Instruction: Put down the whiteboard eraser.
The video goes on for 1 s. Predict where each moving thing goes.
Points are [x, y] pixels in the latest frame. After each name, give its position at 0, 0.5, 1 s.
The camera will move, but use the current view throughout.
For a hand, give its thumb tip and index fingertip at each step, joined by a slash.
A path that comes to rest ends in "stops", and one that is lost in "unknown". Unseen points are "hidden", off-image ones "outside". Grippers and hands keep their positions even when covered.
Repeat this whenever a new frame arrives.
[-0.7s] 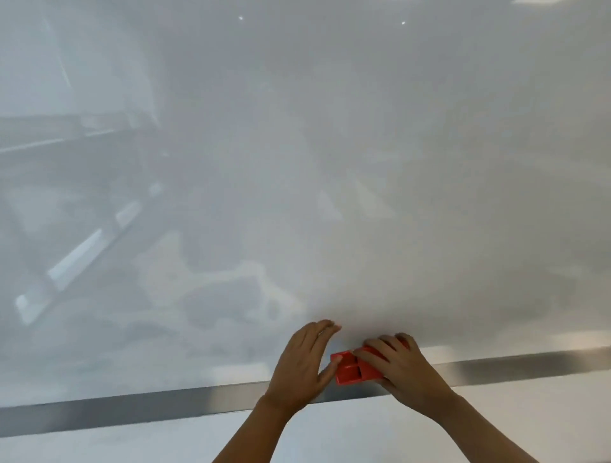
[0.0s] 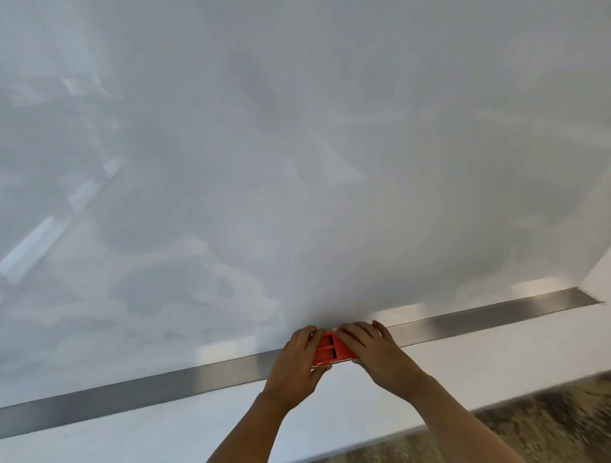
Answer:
left hand: [332, 359]/[325, 326] [325, 355]/[322, 326] [297, 389]/[318, 349]
right hand: [356, 365]/[337, 334] [362, 368]/[339, 336] [362, 377]/[340, 346]

